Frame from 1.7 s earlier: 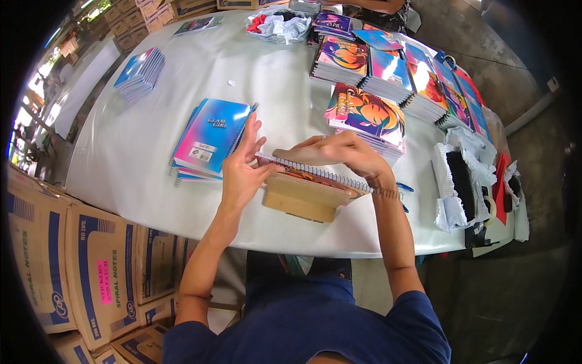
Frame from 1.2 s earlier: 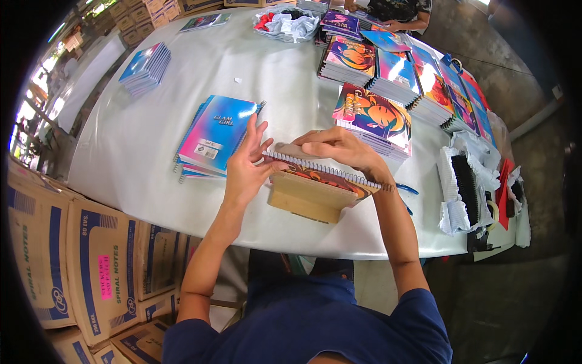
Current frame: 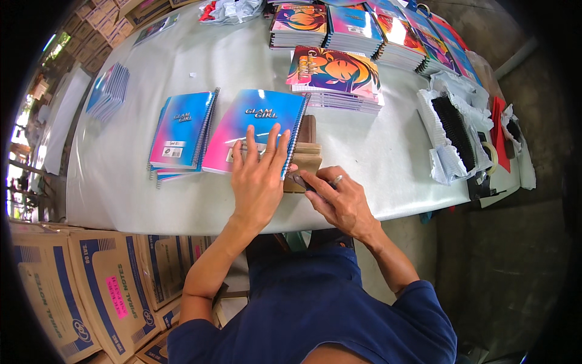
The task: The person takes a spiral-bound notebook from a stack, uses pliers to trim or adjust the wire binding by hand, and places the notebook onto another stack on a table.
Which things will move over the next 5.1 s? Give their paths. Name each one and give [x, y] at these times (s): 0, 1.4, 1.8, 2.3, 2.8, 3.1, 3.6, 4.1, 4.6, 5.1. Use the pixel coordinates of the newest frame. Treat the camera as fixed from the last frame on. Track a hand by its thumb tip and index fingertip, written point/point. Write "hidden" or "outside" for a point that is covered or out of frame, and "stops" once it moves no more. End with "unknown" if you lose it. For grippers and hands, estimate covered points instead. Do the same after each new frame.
Glam Girl notebook: [255, 130] [185, 127] [187, 129] [180, 129] stops
Glam Girl notebook: [335, 71] [335, 71] [343, 71] [346, 66] [303, 125] [302, 141] [284, 151] [283, 149] [271, 151] [271, 151]
blue-handled pliers: [307, 184] [384, 140] stops
black spiral coil: [296, 135] [210, 128] [211, 128] [205, 127] stops
left hand: [285, 162]/[285, 130] [169, 132]/[164, 116] [168, 138]/[161, 114] [266, 87]/[249, 58] [250, 121]/[258, 112] [257, 148]/[257, 120] [221, 152]/[194, 112] [212, 145]/[182, 114] [338, 153]/[340, 125] [327, 147]/[344, 122]
right hand: [307, 195]/[302, 174] [249, 104]/[238, 87] [370, 79]/[383, 88] [378, 74]/[386, 74] [342, 146]/[351, 124] [333, 164]/[338, 141] [433, 108]/[433, 100] [448, 101]/[448, 98] [360, 136]/[356, 136] [362, 137]/[357, 134]

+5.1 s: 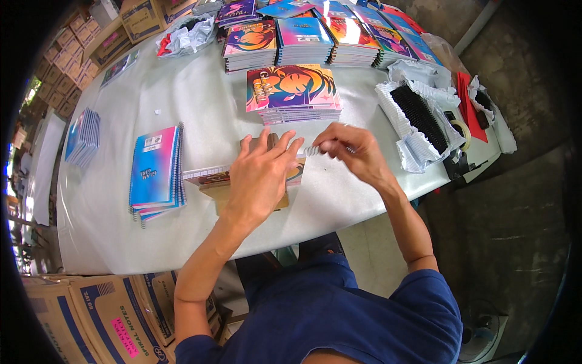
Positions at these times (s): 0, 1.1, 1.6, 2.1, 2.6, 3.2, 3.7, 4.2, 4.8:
Glam Girl notebook: [240, 176] [244, 181] [244, 175] [248, 174] [249, 175] [246, 174] [247, 171] [250, 167] [224, 158]
brown rubbing pad: [259, 143] [256, 151] [301, 152] [290, 145] [278, 146] [239, 154] [219, 150] [221, 154] [273, 148]
black spiral coil: [327, 149] [321, 176] [319, 163] [295, 162] [279, 163] [258, 166] [213, 172] [228, 168] [206, 172]
left hand: [289, 162]/[301, 135] [316, 188]/[312, 148] [295, 177]/[277, 117] [274, 177]/[258, 120] [256, 177]/[234, 120] [234, 180]/[208, 127] [219, 178]/[171, 138] [209, 173]/[166, 143] [205, 218]/[198, 165]
right hand: [322, 146]/[316, 144] [273, 160]/[255, 146] [315, 154]/[297, 147] [311, 138]/[283, 139] [286, 149]/[259, 150] [245, 155]/[241, 152] [236, 135]/[219, 145] [225, 154]/[220, 150] [341, 153]/[342, 129]

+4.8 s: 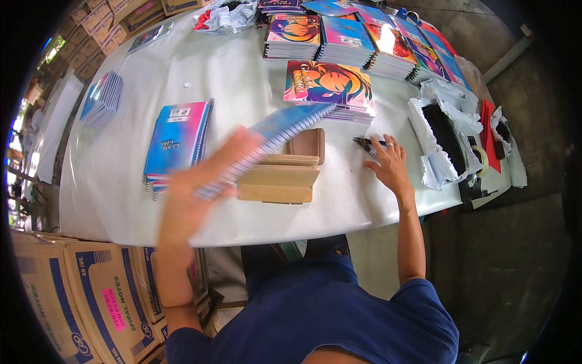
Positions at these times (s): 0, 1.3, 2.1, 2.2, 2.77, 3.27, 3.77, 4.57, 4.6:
Glam Girl notebook: [266, 141] [174, 129] [175, 141] stops
Glam Girl notebook: [328, 84] [328, 84] [340, 83] [340, 76] [298, 153] [280, 164] [311, 160] stops
black spiral coil: [268, 148] [200, 126] [203, 139] stops
black spiral coil: hidden hidden hidden hidden hidden hidden hidden [421, 116] [401, 118]
left hand: [240, 199]/[240, 142] [199, 167]/[191, 135] [244, 115]/[243, 85] [249, 107]/[237, 77] [231, 147]/[244, 128] [247, 169]/[220, 133] [205, 166]/[183, 144] [272, 158]/[251, 115] [295, 160]/[282, 112]
right hand: [366, 158]/[371, 135] [370, 136]/[372, 129] [377, 90]/[384, 91] [375, 86]/[382, 88] [340, 168]/[344, 156] [309, 190]/[323, 156] [426, 122]/[432, 120] [414, 112]/[409, 102] [399, 118]/[395, 107]

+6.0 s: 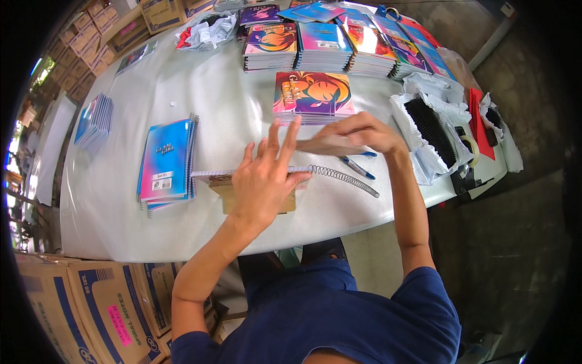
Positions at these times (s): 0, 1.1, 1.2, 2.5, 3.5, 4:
Glam Girl notebook: [253, 176] [247, 175] [246, 174] [247, 172] [234, 165] [234, 158]
brown rubbing pad: [329, 147] [272, 154] [282, 147] [237, 156] [274, 139] [281, 149]
blue-handled pliers: [356, 163] [356, 163] [356, 163] [356, 163] [356, 163] [340, 169]
black spiral coil: [338, 176] [314, 165] [306, 166] [266, 163] [240, 150] [269, 164]
left hand: [306, 176]/[298, 117] [270, 177]/[250, 117] [266, 177]/[244, 117] [226, 172]/[180, 137] [187, 143]/[204, 127] [265, 188]/[252, 153]
right hand: [343, 144]/[321, 137] [300, 146]/[283, 146] [311, 130]/[286, 135] [249, 151]/[257, 149] [292, 163]/[287, 145] [341, 176]/[341, 158]

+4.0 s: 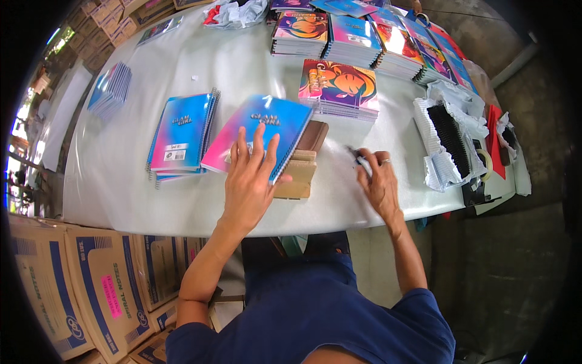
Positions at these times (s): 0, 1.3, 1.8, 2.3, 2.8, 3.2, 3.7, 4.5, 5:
Glam Girl notebook: [259, 135] [159, 95] [182, 100] [188, 131] [180, 131] stops
Glam Girl notebook: [338, 84] [338, 84] [338, 84] [343, 83] [328, 88] [292, 138] [275, 156] [275, 153] [265, 155]
blue-handled pliers: [362, 162] [370, 139] [384, 144] stops
black spiral coil: [294, 146] [157, 84] [124, 113] [214, 129] [207, 128] stops
left hand: [284, 171]/[277, 133] [136, 119]/[132, 93] [136, 93]/[152, 75] [165, 134]/[158, 115] [249, 86]/[237, 63] [229, 126]/[244, 106] [233, 165]/[219, 132] [204, 139]/[178, 111] [329, 161]/[332, 126]
right hand: [359, 170]/[362, 152] [366, 140]/[374, 119] [203, 111]/[187, 87] [367, 93]/[382, 97] [372, 108]/[381, 110] [338, 157]/[344, 137] [337, 170]/[331, 153] [442, 110]/[442, 110] [350, 156]/[346, 141]

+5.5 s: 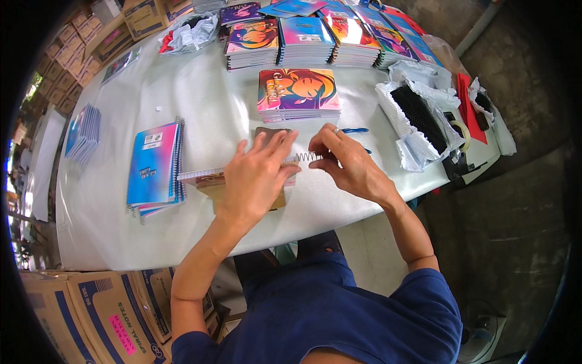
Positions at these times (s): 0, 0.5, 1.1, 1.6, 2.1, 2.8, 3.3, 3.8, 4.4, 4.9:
Glam Girl notebook: [235, 176] [237, 179] [240, 173] [242, 173] [241, 174] [242, 173] [246, 170] [248, 168] [180, 137] [222, 165]
brown rubbing pad: [271, 137] [269, 144] [293, 149] [279, 147] [261, 145] [237, 145] [220, 147] [204, 157] [275, 147] [275, 147]
blue-handled pliers: [356, 138] [356, 138] [356, 138] [356, 138] [356, 138] [356, 138] [356, 138] [356, 138] [335, 134] [280, 196]
black spiral coil: [318, 157] [322, 173] [313, 161] [308, 162] [285, 162] [263, 163] [247, 164] [235, 165] [156, 123] [257, 164]
left hand: [298, 170]/[298, 136] [303, 187]/[307, 139] [285, 176]/[265, 116] [265, 178]/[244, 119] [248, 177]/[220, 120] [224, 179]/[194, 128] [215, 174]/[166, 136] [207, 172]/[163, 140] [117, 167]/[127, 130] [253, 182]/[252, 151]
right hand: [315, 152]/[314, 148] [275, 150]/[271, 142] [322, 144]/[290, 148] [297, 149]/[271, 152] [279, 138]/[254, 150] [239, 154]/[228, 158] [231, 142]/[217, 149] [210, 158]/[201, 160] [328, 146]/[329, 117] [286, 203]/[281, 182]

